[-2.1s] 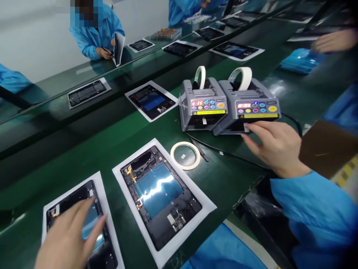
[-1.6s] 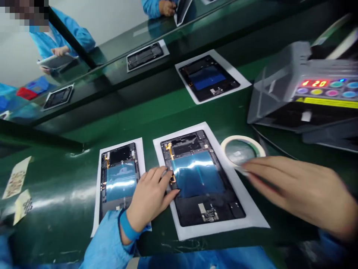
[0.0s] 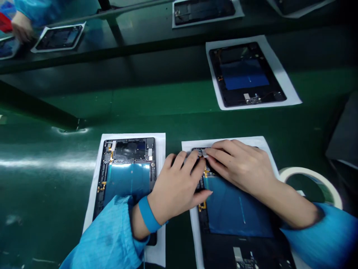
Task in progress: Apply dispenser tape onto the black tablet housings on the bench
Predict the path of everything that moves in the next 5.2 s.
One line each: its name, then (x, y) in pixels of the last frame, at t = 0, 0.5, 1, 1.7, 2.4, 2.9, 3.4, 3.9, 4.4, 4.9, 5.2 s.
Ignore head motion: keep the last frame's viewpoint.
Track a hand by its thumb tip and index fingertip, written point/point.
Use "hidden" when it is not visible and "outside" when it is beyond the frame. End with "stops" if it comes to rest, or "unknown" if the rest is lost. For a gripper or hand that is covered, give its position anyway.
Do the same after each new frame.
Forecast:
small piece of white tape: (204, 152) (202, 156) (200, 159) stops
small piece of white tape: outside outside outside outside (296, 201) (297, 199) (295, 197) (294, 194) (292, 168) (281, 171) (277, 171)
left hand: (211, 191)/(203, 160) (209, 189)/(201, 156) (209, 171)/(204, 147) (216, 173)/(213, 152) (254, 168)/(250, 143) (257, 174)/(251, 164) (258, 174)/(244, 176) (267, 187)/(257, 173) (270, 191)/(265, 179) (267, 197)/(259, 180) (262, 200)/(254, 184)
right hand: (209, 154)/(207, 151) (209, 159)/(202, 153) outside outside (312, 200)/(291, 198) (310, 199)/(298, 198) unknown

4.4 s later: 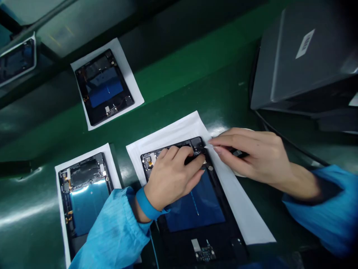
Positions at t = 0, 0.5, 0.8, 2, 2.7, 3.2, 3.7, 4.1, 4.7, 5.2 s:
small piece of white tape: (208, 146) (204, 150) (202, 151) (200, 153) (198, 156) (194, 156) (194, 157) (192, 157) (201, 158) (201, 158)
left hand: (203, 170)/(203, 158) (201, 177)/(198, 162) (198, 182)/(195, 167) (205, 183)/(198, 160) (205, 182)/(197, 162) (204, 185)/(196, 163) (203, 186)/(195, 164) (204, 185)/(194, 164) (202, 179)/(197, 160) (202, 178)/(196, 162)
right hand: (216, 146)/(207, 146) (212, 149)/(206, 149) (210, 152)/(206, 150) (207, 152)/(203, 150) (205, 157)/(203, 156) (207, 161)/(200, 159) (205, 163)/(199, 161) (210, 165)/(199, 159) (219, 168)/(207, 161) (217, 166)/(206, 161)

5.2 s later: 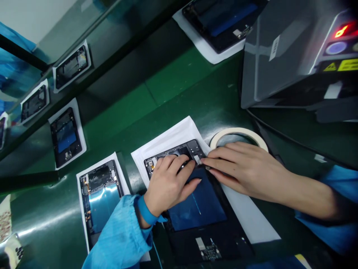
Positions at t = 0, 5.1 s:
black tablet housing on white sheet: (196, 202) (169, 214)
left hand: (200, 178)/(194, 163) (151, 234)/(143, 203)
right hand: (212, 166)/(202, 162) outside

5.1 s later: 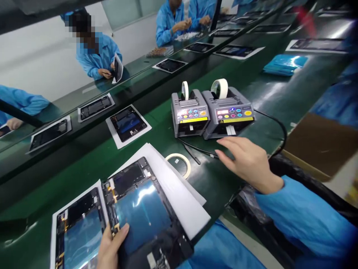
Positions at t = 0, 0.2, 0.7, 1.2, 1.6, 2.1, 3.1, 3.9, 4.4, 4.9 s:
black tablet housing on white sheet: (145, 218) (153, 219) (155, 215) (159, 219) stops
black tweezers: (192, 154) (190, 151) (187, 153) (163, 166) (166, 165) (162, 167) (166, 163) (165, 162) (166, 161) (184, 158)
small piece of white tape: (147, 172) (147, 172) (147, 172) (147, 172) (147, 172) (153, 183) (161, 180) stops
left hand: (130, 221)/(125, 213) (141, 217)/(130, 203) (144, 215)/(146, 203) (163, 199)/(164, 200) (164, 198)/(166, 202) (157, 191)/(154, 182) (156, 190)/(154, 183) (157, 190)/(157, 181) (160, 191)/(159, 178) (158, 194)/(160, 176)
right hand: (216, 153)/(213, 144) (195, 157)/(194, 151) (191, 155)/(184, 149) (166, 175)/(163, 174) (164, 171)/(166, 172) (162, 174)/(163, 175) (164, 167)/(169, 172) (163, 166)/(168, 171) (164, 166)/(168, 169) (182, 163)/(180, 161)

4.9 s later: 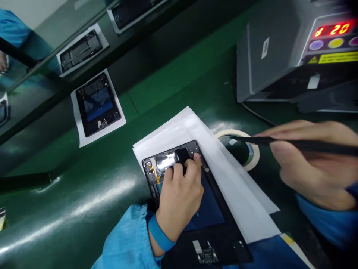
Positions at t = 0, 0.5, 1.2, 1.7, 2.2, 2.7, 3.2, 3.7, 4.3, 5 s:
black tablet housing on white sheet: (191, 203) (191, 203) (183, 221) (84, 233) (75, 227) stops
black tablet housing on white sheet: (98, 104) (98, 104) (98, 104) (98, 104) (130, 134) (184, 185) (183, 192) (192, 198) stops
black tweezers: (294, 145) (277, 147) (281, 156) (281, 156) (281, 156) (281, 156) (281, 156) hidden hidden hidden
small piece of white tape: (121, 180) (86, 190) stops
small piece of white tape: (313, 81) (313, 81) (313, 81) (313, 81) (313, 81) (313, 81) (303, 86) (232, 125) (174, 157) (193, 152)
left hand: (191, 178)/(196, 155) (164, 186)/(162, 169) (148, 216)/(143, 189) (60, 230)/(43, 225) (65, 222)/(93, 201) (162, 213)/(164, 195) (164, 223)/(163, 209) (157, 195)/(153, 184) (157, 187)/(156, 176) (197, 158)/(191, 161)
right hand: (261, 147)/(261, 143) (275, 177)/(270, 157) (216, 197)/(205, 185) (124, 180)/(122, 170) unknown

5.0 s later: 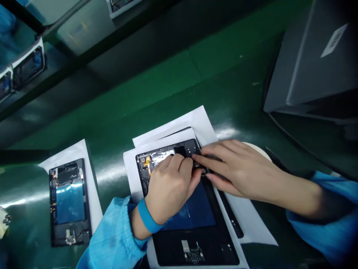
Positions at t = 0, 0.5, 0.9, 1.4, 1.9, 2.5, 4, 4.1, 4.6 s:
small piece of white tape: (195, 159) (199, 162) (194, 166) (181, 158) (181, 156) (176, 161) (186, 156) (185, 157) (180, 156)
left hand: (198, 167)/(191, 168) (190, 164)/(188, 166) (189, 177)/(191, 163) stops
right hand: (207, 171)/(194, 158) (206, 172)/(194, 158) (205, 175)/(197, 161) (198, 157)/(195, 150) (198, 159)/(195, 152) (198, 161)/(195, 160) (202, 164)/(196, 161) (200, 163)/(196, 163) (201, 162)/(196, 156)

